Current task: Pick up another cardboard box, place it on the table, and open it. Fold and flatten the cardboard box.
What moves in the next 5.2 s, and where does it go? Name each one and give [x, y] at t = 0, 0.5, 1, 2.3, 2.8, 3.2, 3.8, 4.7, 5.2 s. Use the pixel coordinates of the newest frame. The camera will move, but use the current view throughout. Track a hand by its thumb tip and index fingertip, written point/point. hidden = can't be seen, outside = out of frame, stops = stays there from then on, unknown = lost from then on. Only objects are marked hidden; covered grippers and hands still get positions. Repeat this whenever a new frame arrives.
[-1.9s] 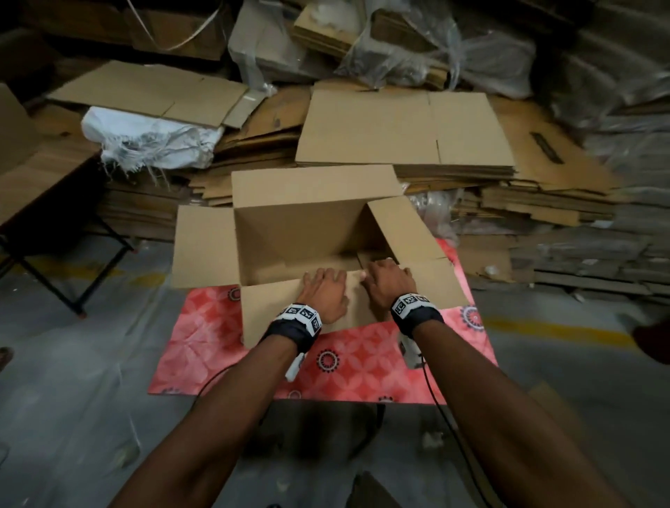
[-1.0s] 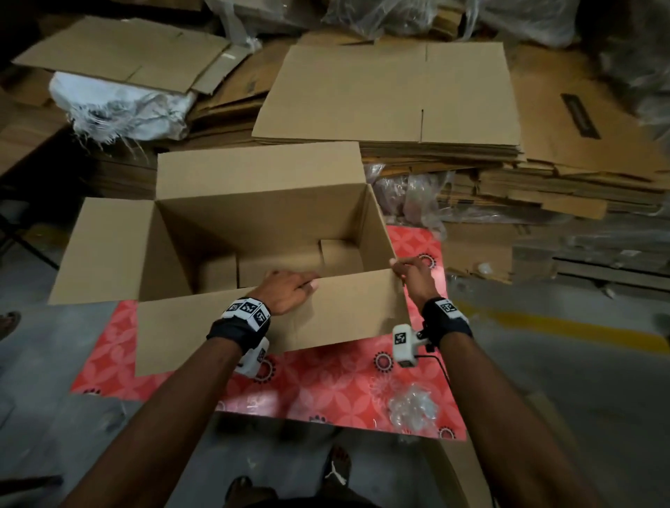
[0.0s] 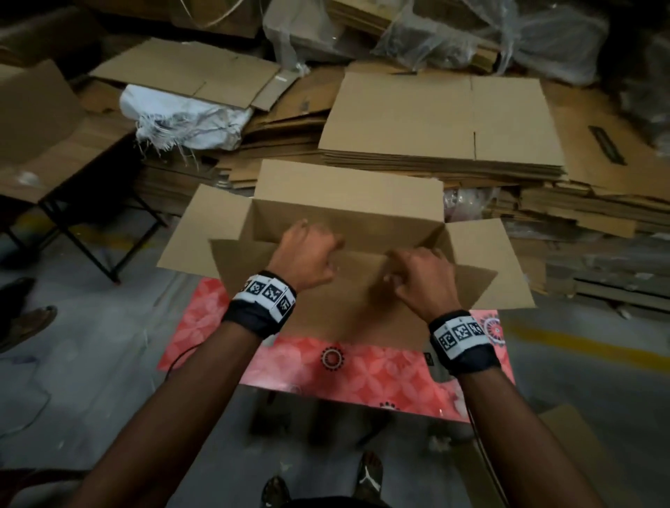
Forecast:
brown cardboard box: [348, 257] [341, 258] [350, 257] [356, 256] [361, 248] [372, 197] [379, 234] [407, 259] [406, 256]
strip of clear packing tape: hidden hidden hidden [348, 302] [353, 277] [368, 175] [375, 212] [415, 234] [409, 236]
left hand: [334, 263]/[339, 241] [278, 305]/[225, 290] [280, 314]/[247, 300] [271, 263]/[257, 255] [281, 271]/[257, 239] [276, 208]/[261, 171] [302, 228]/[286, 204] [320, 295]/[321, 284] [332, 303]/[327, 291]
right hand: [391, 278]/[388, 257] [405, 309]/[453, 312] [409, 319]/[442, 320] [441, 295]/[462, 296] [430, 284]/[472, 272] [454, 191]/[483, 172] [422, 238]/[441, 218] [329, 293]/[345, 246] [333, 276]/[345, 245]

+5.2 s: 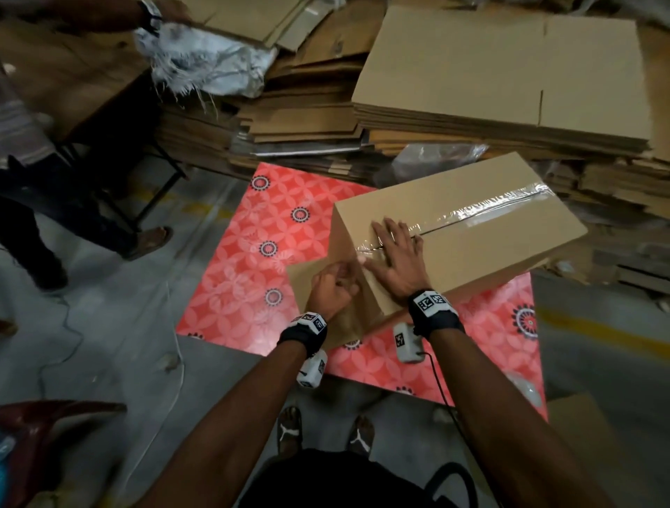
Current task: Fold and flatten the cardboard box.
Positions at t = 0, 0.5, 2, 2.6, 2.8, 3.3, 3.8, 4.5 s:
left hand: [355, 284]/[350, 269] [350, 276]/[350, 268] [343, 278]/[346, 268] [347, 271]/[349, 268] [351, 268]/[348, 271] [343, 278]/[338, 282] [347, 285]/[342, 275] [355, 277]/[354, 272]
right hand: [361, 258]/[375, 222] [368, 247]/[375, 223] stops

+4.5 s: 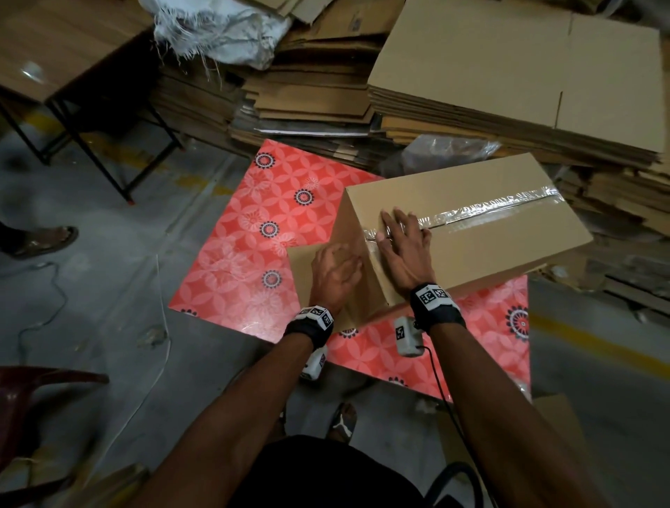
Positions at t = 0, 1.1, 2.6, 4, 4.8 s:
left hand: [359, 265]/[358, 261] [362, 261]/[359, 256] [361, 216]/[350, 215] [348, 246]/[350, 239] [354, 256]/[361, 259]
right hand: [381, 234]/[384, 214] [382, 234]/[385, 214] [355, 240]/[372, 233] [360, 245]/[367, 236] [369, 255]/[365, 236]

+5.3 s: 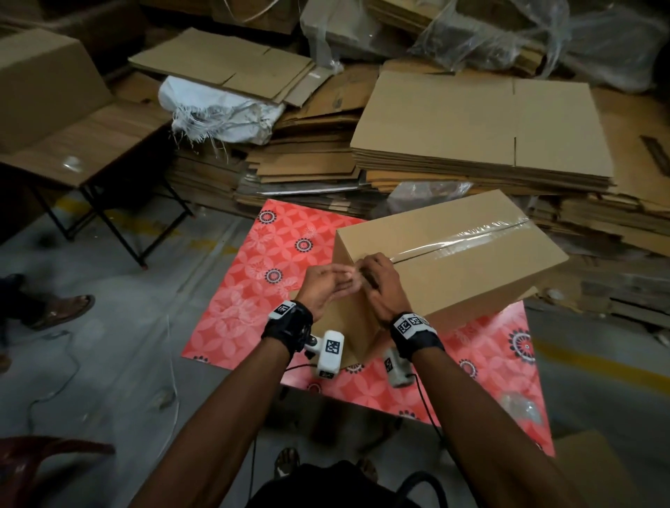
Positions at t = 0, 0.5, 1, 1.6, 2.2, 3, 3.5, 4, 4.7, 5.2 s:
brown cardboard box: [440, 267] [440, 267] [436, 270] [434, 275] [437, 271] [394, 259] [393, 261] [394, 260] [380, 260] [381, 261]
strip of clear packing tape: [445, 245] [448, 246] [456, 243] [456, 254] [459, 252] [450, 245] [446, 247] [442, 248] [477, 257] [490, 251]
left hand: [348, 280]/[354, 274] [367, 276]/[347, 248] [349, 271]/[345, 251] [367, 261]/[370, 238] [372, 312]/[370, 256] [402, 290]/[396, 244] [397, 301]/[391, 260] [394, 302]/[387, 270] [422, 293]/[415, 266] [463, 307]/[456, 262]
right hand: [360, 281]/[355, 270] [378, 272]/[375, 277] [397, 261]/[394, 253] [394, 252]/[395, 250] [383, 262]/[389, 248] [432, 252]/[435, 253] [431, 261]/[439, 243] [429, 252]/[430, 255] [463, 269]/[471, 264] [476, 265]/[495, 243]

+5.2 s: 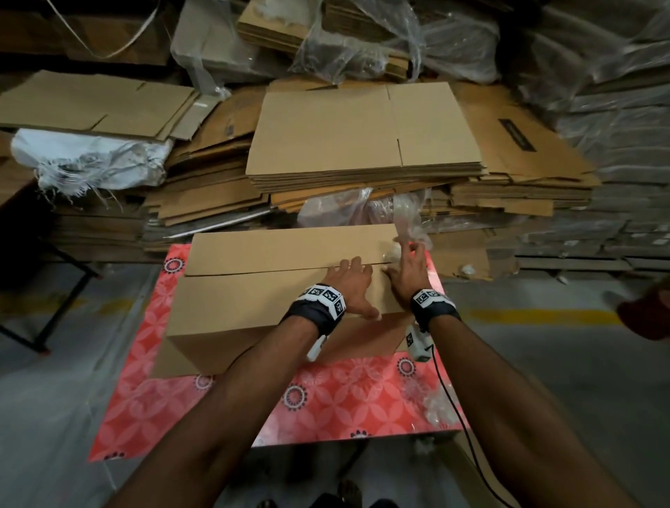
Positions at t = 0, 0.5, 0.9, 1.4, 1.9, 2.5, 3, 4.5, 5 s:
brown cardboard box: [291, 291] [296, 289] [298, 288] [289, 295] [286, 301] [286, 299] [286, 304] [283, 299] [280, 302]
strip of clear packing tape: [393, 253] [417, 260] [424, 287] [456, 337] [463, 393] [443, 384] hidden hidden hidden
left hand: [378, 317]/[364, 272] [383, 324]/[367, 288] [383, 323]/[368, 290] [399, 329]/[391, 282] [396, 338]/[394, 287] [395, 340]/[394, 287] [375, 332]/[393, 293] [293, 325]/[288, 303] [293, 326]/[290, 303]
right hand: [384, 270]/[396, 245] [422, 263]/[413, 258] [421, 278]/[420, 277] [460, 336]/[457, 335] [456, 396]/[473, 385] [439, 412]/[430, 400] [436, 344]/[433, 346] [363, 276]/[360, 259] [337, 308]/[361, 290]

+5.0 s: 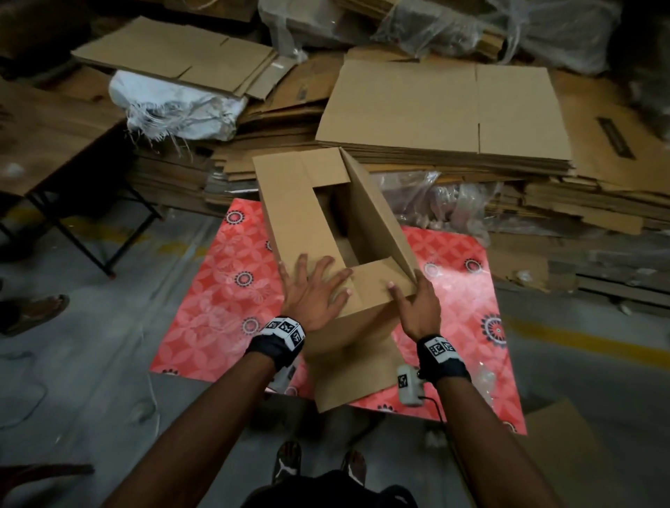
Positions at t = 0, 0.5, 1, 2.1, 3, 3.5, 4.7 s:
brown cardboard box: [337, 267] [338, 263] [324, 261] [354, 243] [375, 237] [380, 234] [362, 231]
left hand: [347, 291]/[346, 270] [303, 249]/[299, 241] [232, 314]/[247, 266] [364, 317]/[342, 277] [352, 282]/[334, 267] [316, 246]/[307, 251] [249, 246]/[232, 236]
right hand: [392, 283]/[416, 272] [353, 286]/[353, 261] [294, 289]/[306, 261] [456, 324]/[462, 313] [372, 280]/[377, 258] [353, 265]/[361, 267] [336, 290]/[363, 260]

